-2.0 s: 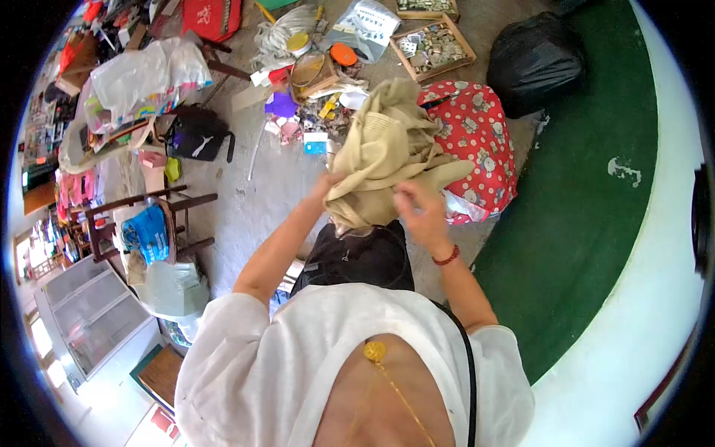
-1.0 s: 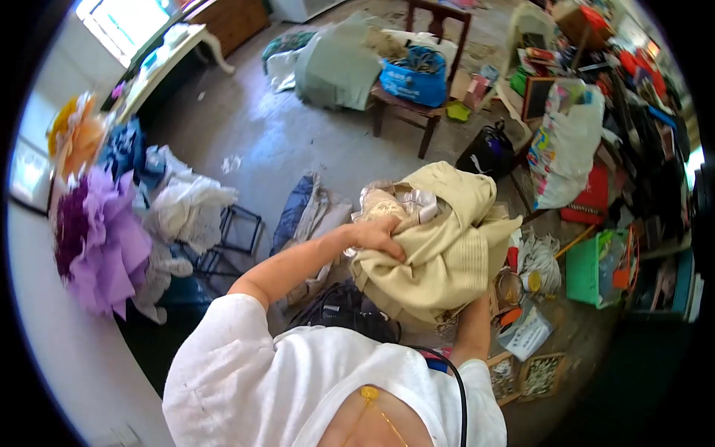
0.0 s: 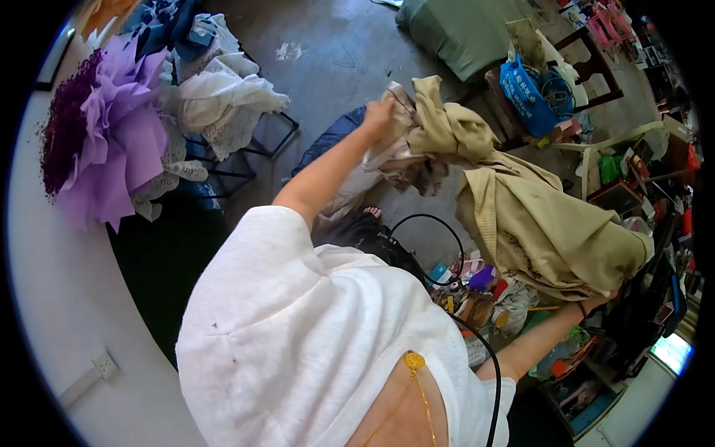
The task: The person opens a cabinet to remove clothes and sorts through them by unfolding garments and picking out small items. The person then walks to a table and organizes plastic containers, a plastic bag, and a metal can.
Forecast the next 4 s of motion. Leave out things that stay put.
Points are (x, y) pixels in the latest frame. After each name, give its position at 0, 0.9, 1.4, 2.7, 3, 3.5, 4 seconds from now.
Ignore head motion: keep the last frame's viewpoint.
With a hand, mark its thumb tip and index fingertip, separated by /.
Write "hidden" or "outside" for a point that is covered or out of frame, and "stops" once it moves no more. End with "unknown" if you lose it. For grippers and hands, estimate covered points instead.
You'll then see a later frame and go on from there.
beige curtain: (542, 223) (562, 44) outside (477, 7) (509, 7) (490, 22) outside
pale pink satin cloth: (402, 145) (378, 32) (409, 11) (394, 23) (423, 9) (465, 11) (487, 63)
left hand: (394, 100)/(393, 111) outside outside outside outside outside (519, 12)/(526, 21)
right hand: (611, 268)/(625, 267) (602, 26)/(601, 21) outside (505, 32)/(506, 39) (538, 29)/(537, 34) (518, 37)/(519, 47) outside

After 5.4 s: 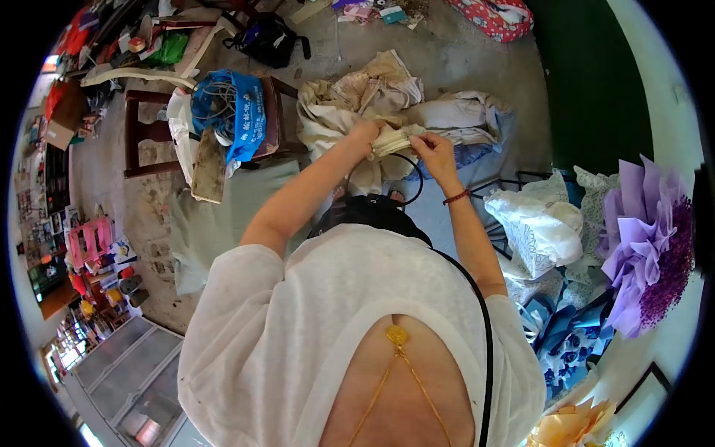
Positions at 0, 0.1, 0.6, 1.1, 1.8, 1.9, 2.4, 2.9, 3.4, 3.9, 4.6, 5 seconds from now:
beige curtain: (357, 129) (354, 129) (361, 134) (368, 133) (375, 136) (376, 136) (377, 135) (381, 135) (394, 147) (383, 151) (381, 145) (360, 136)
bunch of metal curtain hooks: hidden hidden hidden hidden hidden hidden hidden hidden (435, 172) (420, 174) (421, 161) (401, 153)
left hand: (386, 119)/(391, 125) (386, 126)/(389, 132) (373, 146)/(372, 151) (367, 135)/(363, 136) (381, 111)/(384, 121) (394, 120)/(389, 131) (419, 131)/(408, 129) (408, 124)/(404, 125) (417, 139)/(411, 137) (391, 125)/(382, 123) (371, 117)/(365, 121) (401, 140)/(395, 147)
right hand: (412, 141)/(412, 143) (405, 145)/(407, 147) (386, 166)/(389, 170) (396, 165)/(399, 171) (403, 158)/(405, 167) (408, 156)/(409, 165) (424, 151)/(420, 160) (428, 146)/(428, 158) (434, 171)/(432, 180) (433, 179)/(434, 188) (425, 172)/(421, 168) (410, 158)/(406, 161)

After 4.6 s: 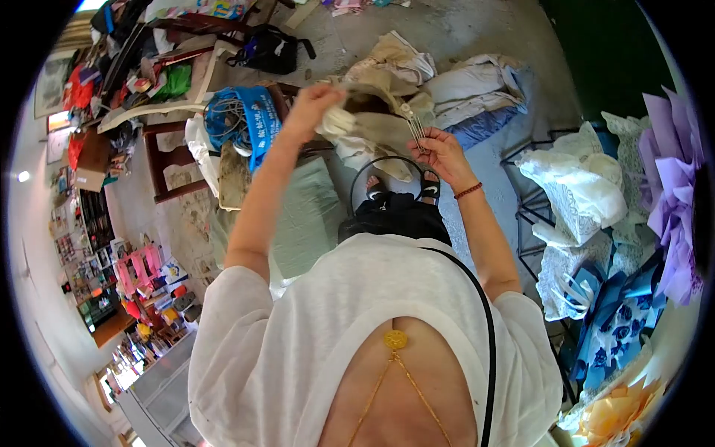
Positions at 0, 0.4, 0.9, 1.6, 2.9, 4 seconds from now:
beige curtain: (366, 121) (341, 117) (347, 121) (353, 117) (344, 139) (378, 130)
bunch of metal curtain hooks: (416, 129) (387, 124) (410, 112) (410, 107) hidden hidden
left hand: (345, 95)/(343, 101) (382, 110)/(381, 120) (393, 115)/(385, 120) (407, 117)/(403, 109) (315, 148)/(312, 144) (385, 123)/(387, 130)
right hand: (422, 140)/(418, 136) (397, 126)/(395, 131) (410, 109)/(412, 113) (420, 114)/(420, 112) (384, 117)/(390, 118) (404, 147)/(408, 154)

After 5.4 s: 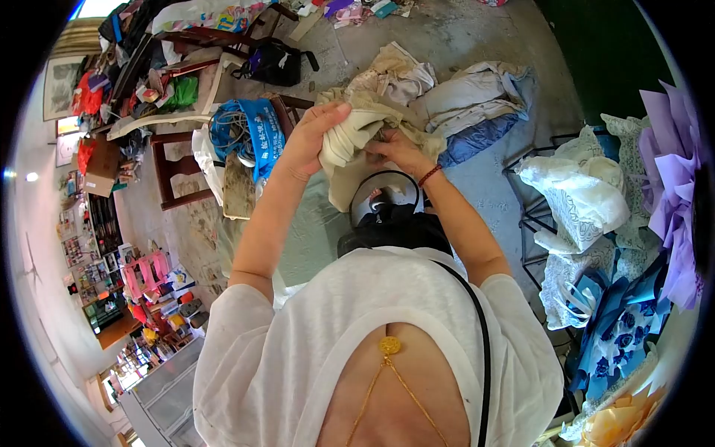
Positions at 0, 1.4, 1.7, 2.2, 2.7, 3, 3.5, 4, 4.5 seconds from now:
beige curtain: (366, 134) (358, 140) (362, 136) (355, 141) (353, 134) (350, 134) (343, 138) (330, 145) (317, 150)
bunch of metal curtain hooks: hidden hidden hidden (392, 130) (383, 149) (413, 154) (377, 154) hidden hidden
left hand: (339, 106)/(356, 110) (363, 117)/(372, 116) (367, 122)/(373, 122) (330, 131)/(339, 116) (333, 148)/(343, 132) (329, 149)/(342, 129) (332, 173)/(338, 166) (348, 168)/(342, 171) (327, 146)/(327, 135)
right hand: (369, 145)/(367, 148) (386, 134)/(399, 137) (391, 150)/(398, 160) (410, 130)/(414, 131) (385, 161)/(375, 151) (410, 153)/(400, 142) (375, 146)/(374, 148) (349, 164)/(344, 166) (357, 131)/(348, 131)

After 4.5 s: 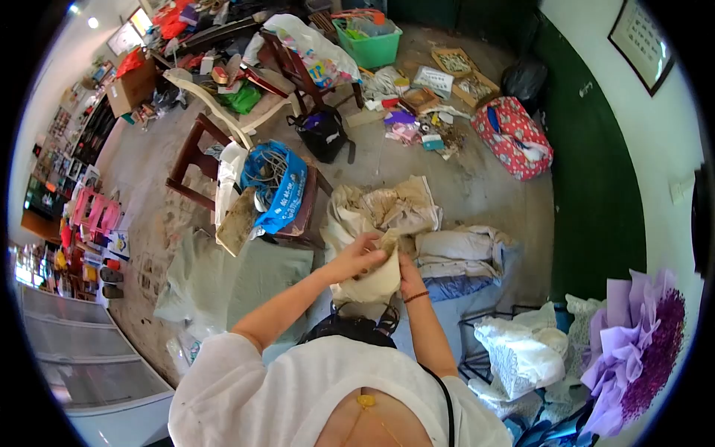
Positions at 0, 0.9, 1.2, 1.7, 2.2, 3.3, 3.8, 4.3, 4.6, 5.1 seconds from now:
beige curtain: (360, 248) (351, 234) (356, 244) (360, 244) (366, 246) (366, 250) (368, 249) (382, 245) (397, 254) (386, 319)
bunch of metal curtain hooks: hidden (393, 251) (398, 266) (395, 252) (389, 273) (391, 272) (400, 263) (414, 258) (427, 287) (432, 425)
left hand: (383, 255)/(378, 243) (369, 234)/(375, 239) (359, 226)/(358, 224) (372, 233)/(377, 232) (378, 251)/(384, 252) (366, 268)/(376, 263) (353, 229)/(354, 238) (391, 247)/(392, 246) (420, 279)/(419, 280) (410, 289)/(410, 286)
right hand: (393, 250)/(384, 246) (385, 253)/(390, 250) (407, 264)/(413, 264) (394, 259)/(392, 255) (383, 280)/(385, 280) (385, 255)/(385, 252) (399, 259)/(401, 255) (405, 267)/(406, 264) (417, 290)/(417, 289) (435, 424)/(433, 418)

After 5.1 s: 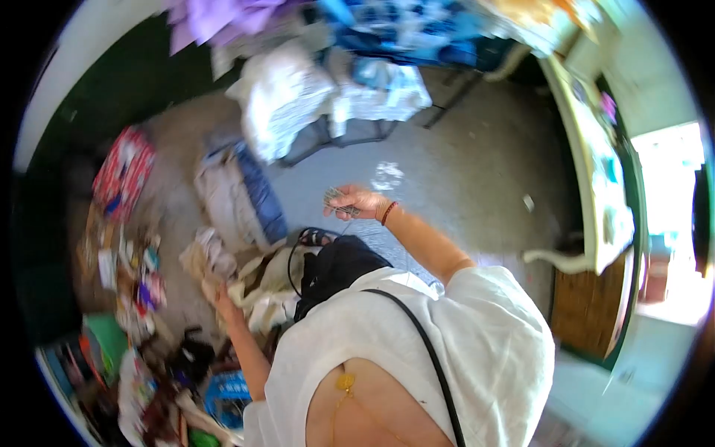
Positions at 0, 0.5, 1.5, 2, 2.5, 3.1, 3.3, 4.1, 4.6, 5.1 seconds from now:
beige curtain: (266, 285) (317, 275) hidden hidden hidden hidden hidden hidden hidden hidden
bunch of metal curtain hooks: (338, 201) (513, 215) (603, 213) (624, 195) (622, 180) (619, 168) (615, 154) (616, 136) (593, 109) (588, 114)
white plastic container: hidden (613, 172) (613, 172) (613, 172) (613, 171) (616, 157) (612, 144) (592, 106) (587, 110) (580, 116)
teal plastic lid: hidden (618, 170) (618, 170) (618, 170) (613, 170) (616, 163) (610, 151) (597, 131) stops
left hand: (222, 282)/(225, 278) (283, 274)/(286, 275) (456, 141)/(452, 143) (601, 146)/(599, 147) (613, 161)/(610, 161) (630, 149)/(625, 152) (627, 143)/(620, 139) (595, 94)/(598, 98) (590, 99)/(592, 103) (584, 103)/(582, 106)
right hand: (333, 201)/(330, 204) (509, 209)/(507, 211) (606, 207)/(603, 208) (625, 189)/(622, 192) (622, 177)/(621, 181) (617, 162)/(615, 163) (614, 150)/(612, 153) (614, 131)/(613, 134) (608, 114)/(605, 115) (611, 107)/(615, 109)

